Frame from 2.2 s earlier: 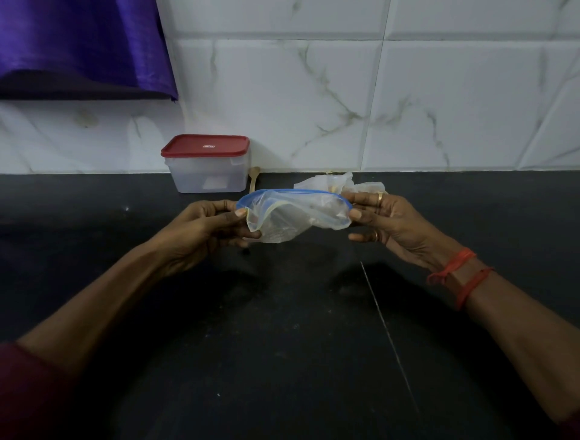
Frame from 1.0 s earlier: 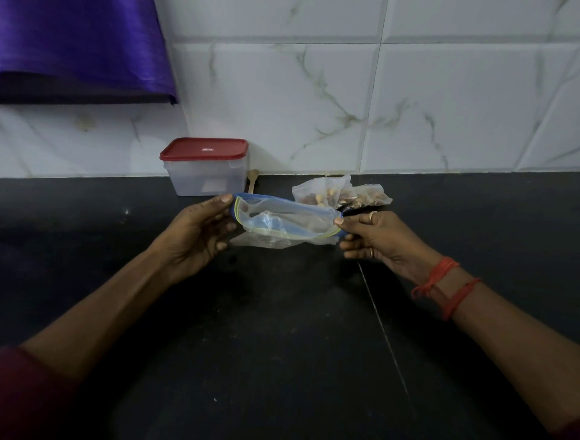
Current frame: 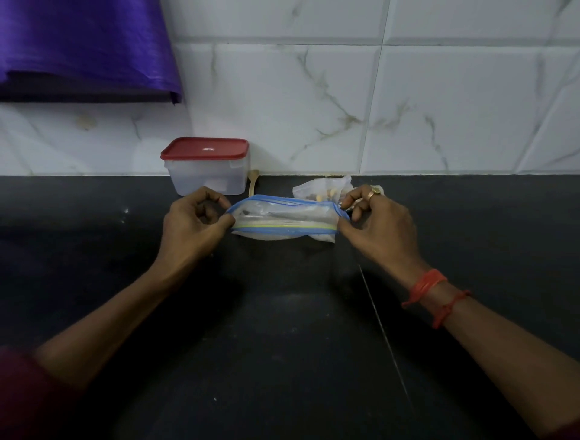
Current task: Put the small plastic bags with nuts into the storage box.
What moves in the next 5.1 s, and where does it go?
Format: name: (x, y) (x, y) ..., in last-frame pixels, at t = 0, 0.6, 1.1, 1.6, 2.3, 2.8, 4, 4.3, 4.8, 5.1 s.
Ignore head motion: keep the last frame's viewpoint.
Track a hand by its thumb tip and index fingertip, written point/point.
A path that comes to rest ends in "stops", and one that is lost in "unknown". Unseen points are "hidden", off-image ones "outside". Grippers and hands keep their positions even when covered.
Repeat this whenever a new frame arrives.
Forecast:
large clear zip bag with blue seal: (286, 219) (295, 219) (280, 242) (285, 238) (277, 249) (280, 248) (283, 260) (284, 254) (291, 257) (294, 269)
left hand: (234, 217)/(229, 207) (244, 224)/(245, 213) (248, 239)/(249, 224) (268, 230)/(259, 237) (284, 196)/(285, 208) (282, 185)/(283, 195) (270, 204)/(268, 196) (276, 200)/(278, 205) (280, 206)/(276, 198) (288, 198)/(274, 192)
right hand: (341, 220)/(347, 209) (355, 223)/(348, 216) (319, 241)/(319, 226) (346, 233)/(337, 226) (347, 234)/(334, 233) (346, 232)/(334, 236) (353, 230)/(343, 238) (359, 224)/(351, 231) (362, 234)/(357, 241) (375, 223)/(366, 227)

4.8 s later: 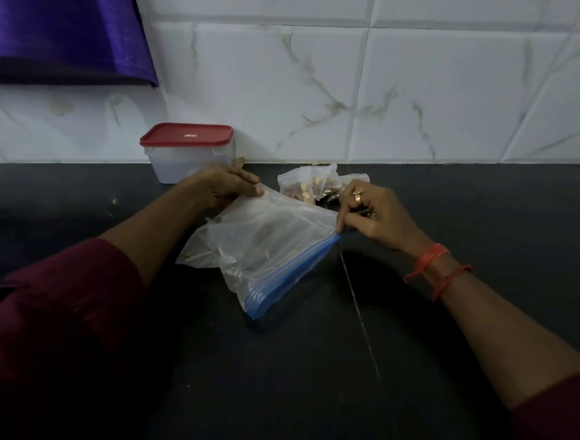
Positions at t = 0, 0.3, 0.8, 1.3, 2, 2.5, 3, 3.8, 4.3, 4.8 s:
large clear zip bag with blue seal: (266, 245) (267, 256) (267, 256) (263, 261) (251, 264) (253, 271) (268, 270) (275, 276) (287, 280) (288, 281)
left hand: (262, 194)/(259, 186) (269, 185)/(257, 179) (193, 244)/(192, 248) (188, 248)/(188, 240) (189, 232)/(203, 216) (237, 338)/(247, 324) (245, 349)/(245, 318) (200, 297)/(206, 290) (225, 297)/(212, 289) (211, 305)/(214, 300)
right hand: (343, 222)/(338, 229) (355, 210)/(346, 215) (262, 326)/(277, 280) (281, 306)/(289, 291) (292, 295)/(274, 270) (296, 318)/(275, 288) (354, 286)/(342, 273) (350, 305)/(337, 287) (357, 308)/(356, 300) (365, 313)/(356, 298)

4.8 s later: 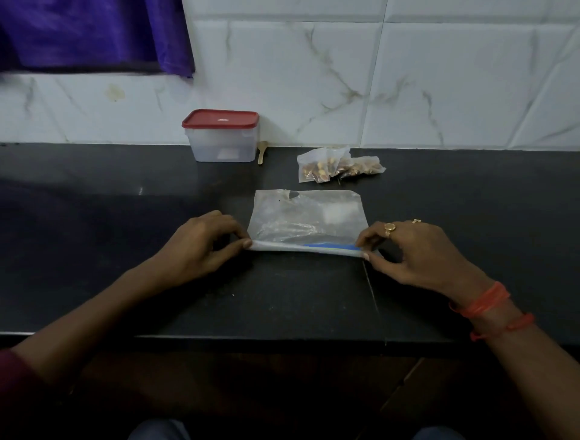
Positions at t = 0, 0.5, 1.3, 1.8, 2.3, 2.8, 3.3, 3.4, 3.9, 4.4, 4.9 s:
large clear zip bag with blue seal: (307, 223) (315, 229) (318, 236) (318, 230) (313, 200) (308, 133) (310, 145) stops
red plastic lid: (221, 119) (221, 119) (221, 119) (221, 119) (221, 119) (221, 119) (221, 119) (221, 119) (221, 119) (221, 118) (228, 101)
left hand: (248, 241)/(250, 241) (259, 236)/(261, 226) (268, 232)/(264, 227) (268, 222)/(266, 212) (265, 194)/(266, 190) (277, 124)/(278, 123) (277, 131)/(280, 136) (276, 134)/(278, 137) (268, 103)/(263, 99) (181, 109)/(190, 125) (165, 91)/(185, 109)
right hand: (366, 254)/(359, 243) (375, 239)/(364, 240) (370, 237)/(370, 237) (369, 223)/(365, 208) (364, 199)/(362, 193) (341, 130)/(339, 126) (335, 151)/(333, 148) (337, 149)/(332, 149) (308, 114)/(302, 113) (245, 109)/(247, 125) (265, 97)/(263, 108)

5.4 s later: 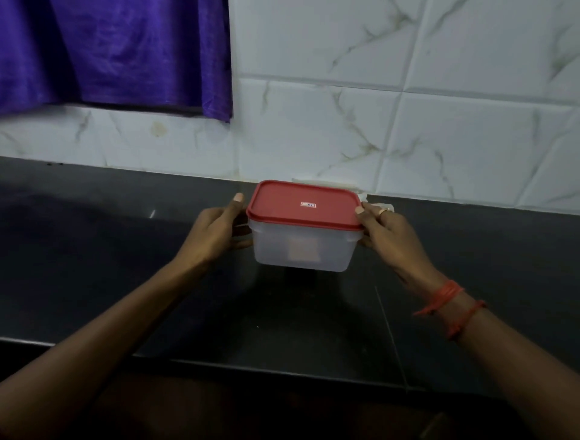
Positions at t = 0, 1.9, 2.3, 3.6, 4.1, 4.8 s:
clear plastic storage box: (304, 243) hidden (317, 238) (309, 219) stops
red plastic lid: (305, 204) (325, 198) (333, 137) (396, 223) (393, 188) (393, 188)
right hand: (357, 202)/(350, 198) (276, 248)/(285, 237) (282, 177)/(298, 188) (439, 246)/(441, 247) (360, 188)/(353, 186) (351, 195)/(346, 191)

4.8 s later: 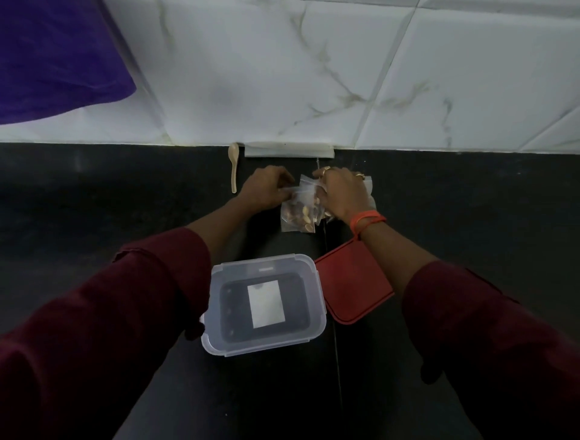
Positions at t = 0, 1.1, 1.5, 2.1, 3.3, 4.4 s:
small clear bag of nuts: (297, 210) (237, 275) (247, 293) (236, 289) (246, 277) (247, 278)
small clear bag of nuts: (316, 199) (276, 257) (281, 286) (275, 279) (279, 276) (282, 273)
left hand: (291, 194)/(291, 181) (224, 265)/(232, 255) (235, 285)/(237, 278) (223, 276)/(220, 266) (252, 306)/(242, 297) (316, 189)/(320, 172)
right hand: (321, 189)/(315, 174) (286, 249)/(278, 238) (286, 281)/(275, 273) (282, 266)/(286, 260) (266, 302)/(276, 294) (353, 183)/(352, 181)

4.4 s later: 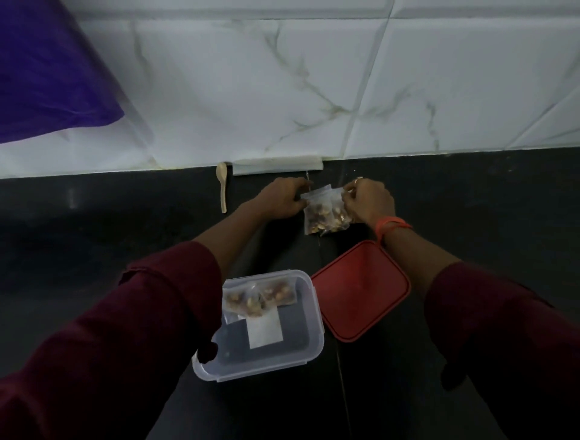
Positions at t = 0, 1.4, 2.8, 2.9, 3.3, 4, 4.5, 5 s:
small clear bag of nuts: (320, 210) (246, 237) (241, 322) (240, 319) (237, 309) stops
small clear bag of nuts: (340, 209) (319, 220) (275, 325) (275, 321) (278, 305) stops
small clear bag of nuts: (349, 211) (349, 211) (349, 211) (349, 211) (349, 211) (350, 205) (347, 203) (288, 235)
left hand: (307, 202)/(309, 184) (227, 226)/(232, 217) (228, 322)/(225, 314) (223, 314)/(219, 308) (213, 296)/(200, 296) (262, 243)/(259, 254) (228, 240)/(240, 256) (207, 262)/(233, 277)
right hand: (344, 194)/(343, 191) (323, 212)/(313, 201) (283, 307)/(283, 308) (284, 302)/(283, 302) (292, 279)/(284, 277) (362, 195)/(362, 189) (352, 185)/(353, 183) (305, 221)/(301, 211)

